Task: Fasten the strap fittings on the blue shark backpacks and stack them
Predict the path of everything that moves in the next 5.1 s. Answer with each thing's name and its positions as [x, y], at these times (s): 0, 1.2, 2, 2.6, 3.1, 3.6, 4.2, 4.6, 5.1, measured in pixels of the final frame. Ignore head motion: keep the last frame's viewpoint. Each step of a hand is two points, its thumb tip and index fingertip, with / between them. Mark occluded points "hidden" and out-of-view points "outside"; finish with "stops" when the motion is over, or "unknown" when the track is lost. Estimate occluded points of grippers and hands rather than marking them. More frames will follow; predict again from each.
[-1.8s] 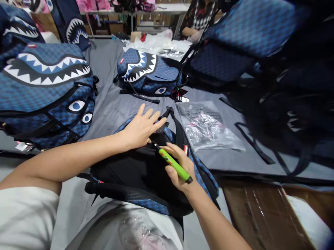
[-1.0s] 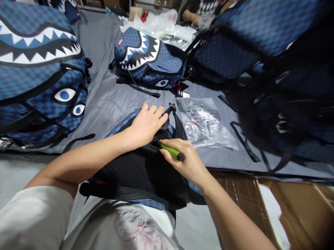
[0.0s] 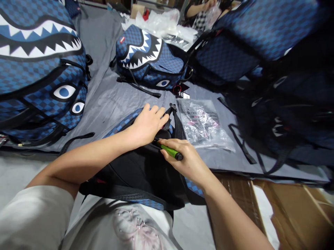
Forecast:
blue checkered shark backpack: [144, 165] [145, 169] [151, 173] [157, 177] [159, 176] [158, 175] [157, 173] stops
green pen-shaped tool: [170, 151] [168, 150] [158, 166] [160, 163] [154, 155] [154, 149] [156, 148] [152, 146] [151, 146]
left hand: [158, 130]/[168, 115] [159, 128]/[167, 116] [137, 129]/[159, 111] [133, 138]/[161, 108] [133, 131]/[158, 108] [134, 134]/[158, 106] [134, 130]/[156, 108] [134, 132]/[157, 107] [131, 129]/[157, 107]
right hand: [162, 149]/[155, 143] [161, 147]/[157, 142] [152, 159]/[145, 155] [153, 160]/[148, 155] [146, 153]/[144, 146] [147, 148]/[145, 139] [148, 146]/[145, 139] [143, 145]/[142, 137] [143, 145]/[142, 138]

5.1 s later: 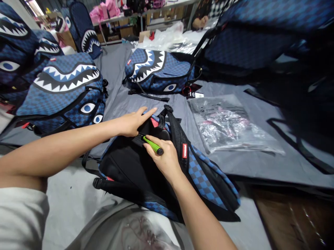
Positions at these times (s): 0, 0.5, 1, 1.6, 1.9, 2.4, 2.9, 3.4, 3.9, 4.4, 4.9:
blue checkered shark backpack: [162, 170] [162, 170] [163, 168] [161, 170] [160, 168] [160, 169] [158, 169] [155, 167] stops

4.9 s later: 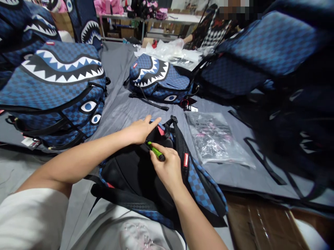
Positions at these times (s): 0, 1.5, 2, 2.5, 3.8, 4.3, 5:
blue checkered shark backpack: [159, 179] [155, 161] [154, 161] [153, 162] [149, 172] [151, 182] [151, 182]
green pen-shaped tool: [156, 152] hidden hidden hidden hidden hidden [211, 190]
small black and pink tag card: hidden hidden hidden hidden hidden [228, 176] [180, 170]
left hand: [142, 134]/[160, 118] [138, 134]/[151, 118] unknown
right hand: [152, 150]/[149, 143] [244, 170]/[238, 162] [213, 148]/[217, 145] [203, 146]/[206, 143] [222, 168]/[211, 161] [237, 187]/[223, 174] [191, 166]/[187, 168]

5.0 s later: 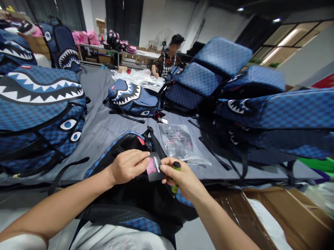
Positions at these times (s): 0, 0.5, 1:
green pen-shaped tool: [176, 177] [146, 154] [164, 155]
small black and pink tag card: [154, 167] [137, 153] hidden
left hand: [145, 161]/[151, 160] [124, 155]/[119, 139] [124, 157]/[119, 139]
right hand: [161, 162]/[160, 166] [147, 156]/[140, 155] [140, 156]/[134, 155]

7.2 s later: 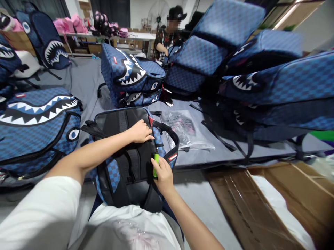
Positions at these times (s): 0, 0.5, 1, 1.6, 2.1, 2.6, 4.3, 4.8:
blue checkered shark backpack: [130, 156] [128, 156] [125, 154] [122, 153] [122, 151] [121, 152] [132, 175] [135, 164]
green pen-shaped tool: [156, 165] [163, 163] [165, 141] [158, 140] [158, 138] [157, 138] [201, 186] hidden
left hand: [155, 140]/[148, 135] [143, 141]/[141, 132] [144, 145]/[142, 142] [143, 144]/[142, 142] [143, 144]/[142, 142] [143, 144]/[142, 142] [154, 169]/[144, 162] [139, 149]/[139, 142]
right hand: [159, 172]/[151, 160] [156, 162]/[156, 156] [156, 138]/[156, 141] [151, 137]/[151, 140] [150, 136]/[151, 140] [150, 136]/[151, 140] [171, 171]/[174, 157] unknown

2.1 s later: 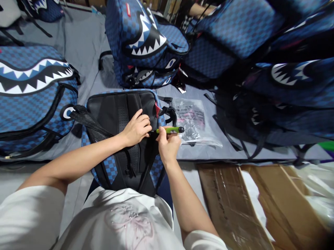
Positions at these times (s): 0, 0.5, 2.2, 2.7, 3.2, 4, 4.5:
blue checkered shark backpack: [124, 139] [123, 139] [145, 184] [140, 157] [145, 149] [147, 163] [146, 157]
green pen-shaped tool: [170, 130] [168, 129] [242, 215] hidden hidden [175, 146] [168, 141]
left hand: [150, 134]/[148, 131] [149, 134]/[148, 131] [179, 183]/[162, 169] [147, 142]/[147, 133] [147, 122]/[160, 103] [152, 129]/[170, 110] [151, 128]/[163, 106]
right hand: [161, 126]/[159, 130] [160, 126]/[159, 130] [202, 188]/[204, 168] unknown

